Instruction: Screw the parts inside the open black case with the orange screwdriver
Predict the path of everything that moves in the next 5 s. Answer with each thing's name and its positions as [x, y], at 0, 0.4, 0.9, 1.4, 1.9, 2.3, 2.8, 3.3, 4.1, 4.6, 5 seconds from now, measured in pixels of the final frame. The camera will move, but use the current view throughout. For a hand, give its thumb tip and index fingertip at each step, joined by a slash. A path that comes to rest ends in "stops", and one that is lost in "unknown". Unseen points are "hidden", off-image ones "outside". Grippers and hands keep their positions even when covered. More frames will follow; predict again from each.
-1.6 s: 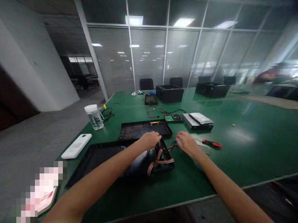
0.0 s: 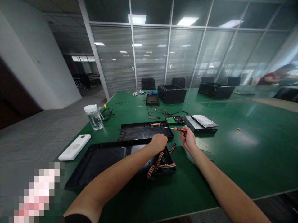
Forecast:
orange and black screwdriver: [176, 129] [176, 128] [175, 130] [174, 131] [171, 137] [170, 136] [163, 135] [153, 135] [154, 138] [177, 126] [168, 188]
left hand: [163, 144]/[164, 143] [157, 139]/[159, 140] [158, 142]/[159, 143] [158, 142]/[159, 143] [156, 144]/[157, 144] [156, 144]/[158, 144] [156, 144]/[158, 145] [155, 145]/[156, 146] [155, 145]/[156, 145] [138, 149]/[139, 150] [143, 136]/[138, 136]
right hand: [185, 127]/[184, 130] [186, 126]/[184, 130] [184, 126]/[182, 130] [183, 126]/[181, 130] [178, 129]/[178, 133] [177, 130]/[177, 134] [164, 128]/[169, 131] [149, 126]/[159, 124] [155, 128]/[161, 129] [180, 136]/[180, 133] [176, 189]/[166, 179]

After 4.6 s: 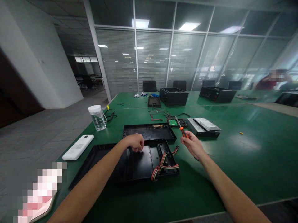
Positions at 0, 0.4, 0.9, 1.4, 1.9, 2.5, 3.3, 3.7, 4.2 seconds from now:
orange and black screwdriver: [182, 129] [172, 190] [177, 174] [173, 156] [171, 143] [161, 145] [168, 138] stops
black case panel with ribbon cable: [127, 163] [128, 163] [134, 161] [133, 143] [132, 129] stops
black case panel with gold strip: [149, 133] [149, 133] [142, 124] [123, 157] [126, 168] [127, 165] [123, 169] stops
left hand: [142, 151]/[142, 151] [146, 137]/[142, 137] [141, 134]/[141, 133] [107, 192]/[114, 189] [125, 187]/[121, 185] [154, 148]/[155, 148] [150, 156]/[151, 157] [151, 159]/[154, 158] [156, 150]/[155, 151]
right hand: [184, 138]/[184, 135] [180, 191]/[171, 180] [184, 176]/[181, 174] unknown

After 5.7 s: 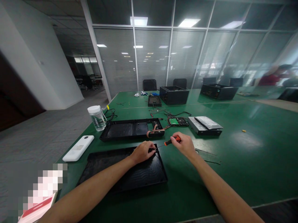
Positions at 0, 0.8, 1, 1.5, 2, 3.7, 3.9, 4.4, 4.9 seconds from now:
orange and black screwdriver: [166, 143] [166, 143] [166, 144] [159, 141] [164, 139] hidden [183, 135] [169, 143] [162, 140]
black case panel with ribbon cable: [131, 129] [131, 129] [131, 129] [131, 129] [131, 129] [111, 182] [120, 192] [121, 172] [121, 172]
black case panel with gold strip: [124, 169] [124, 169] [124, 169] [124, 169] [124, 169] [134, 132] [134, 135] [137, 135] [133, 136]
left hand: [154, 152]/[154, 149] [154, 152]/[154, 148] [154, 152]/[154, 148] [154, 152]/[154, 149] [154, 152]/[154, 149] [126, 203]/[126, 205] [125, 215]/[126, 217] [134, 149]/[134, 139] [130, 149]/[135, 147]
right hand: [172, 138]/[173, 139] [171, 137]/[172, 138] [171, 137]/[172, 138] [159, 133]/[165, 132] [168, 131]/[172, 136] [170, 140]/[174, 138] [184, 139]/[186, 139] [169, 148]/[170, 153] [163, 145]/[163, 148]

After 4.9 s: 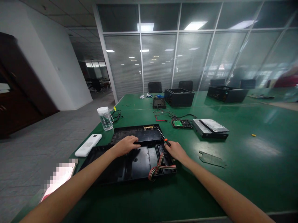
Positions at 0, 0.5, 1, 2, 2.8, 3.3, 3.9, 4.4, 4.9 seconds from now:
orange and black screwdriver: [166, 140] [167, 141] [175, 137] [175, 138] [174, 136] [176, 138] [170, 141] [169, 141] [167, 142]
left hand: [135, 146]/[140, 145] [147, 141]/[147, 141] [156, 143]/[156, 143] [157, 144]/[158, 146] [157, 145]/[157, 146] stops
right hand: [166, 144]/[167, 148] [166, 145]/[166, 149] [172, 140]/[174, 146] [172, 140]/[173, 144] [176, 142]/[176, 137] [184, 134]/[182, 136] [178, 137]/[177, 139] [177, 136]/[176, 139] [175, 137]/[174, 140]

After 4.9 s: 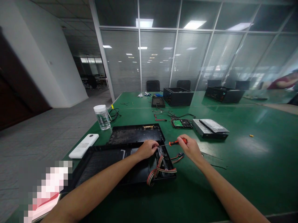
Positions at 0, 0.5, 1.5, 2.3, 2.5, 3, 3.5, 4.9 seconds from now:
orange and black screwdriver: [170, 144] [164, 141] [169, 137] [175, 168] [175, 194] [175, 178] hidden [177, 137]
black case panel with ribbon cable: [122, 165] [122, 165] [122, 165] [122, 165] [127, 169] [130, 161] [126, 137] [127, 137]
black case panel with gold strip: [136, 135] [136, 135] [136, 135] [136, 135] [139, 134] [131, 127] [127, 170] [129, 169]
left hand: [157, 148]/[159, 148] [157, 148]/[159, 148] [156, 148]/[158, 148] [143, 156]/[138, 153] [147, 140]/[142, 139] [141, 137]/[139, 136] [134, 205]/[132, 202] [162, 151]/[161, 154]
right hand: [178, 139]/[178, 141] [167, 134]/[175, 138] [176, 130]/[181, 138] [178, 173]/[174, 171] [183, 199]/[178, 191] [180, 179]/[176, 175] [167, 146]/[160, 137] [178, 142]/[178, 140]

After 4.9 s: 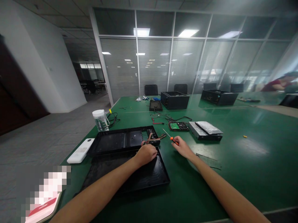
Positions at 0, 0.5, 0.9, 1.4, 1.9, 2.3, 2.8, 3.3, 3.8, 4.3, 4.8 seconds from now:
orange and black screwdriver: [172, 139] [171, 135] [168, 145] [162, 144] [158, 144] [160, 143] [185, 126] [174, 212] [167, 180] [175, 159] [181, 144]
black case panel with ribbon cable: [124, 141] [124, 141] [124, 141] [124, 141] [124, 141] [124, 141] [124, 141] [124, 140] [122, 136] [122, 176] [127, 167]
black case panel with gold strip: [126, 172] [126, 172] [126, 172] [126, 172] [126, 172] [126, 172] [126, 172] [129, 179] [132, 167] [134, 137] [134, 137]
left hand: [157, 153]/[156, 156] [157, 154]/[158, 155] [157, 154]/[157, 148] [157, 154]/[157, 148] [157, 154]/[157, 149] [157, 155]/[157, 149] [158, 161]/[159, 160] [142, 146]/[144, 141] [135, 146]/[136, 143] [132, 205]/[135, 207] [137, 166]/[135, 165]
right hand: [173, 144]/[173, 142] [180, 136]/[179, 136] [174, 139]/[175, 142] [163, 138]/[169, 139] [154, 136]/[160, 135] [161, 135]/[167, 136] [180, 134]/[181, 132] [178, 206]/[169, 199] [174, 181]/[168, 176] [170, 147]/[166, 137] [180, 145]/[181, 147]

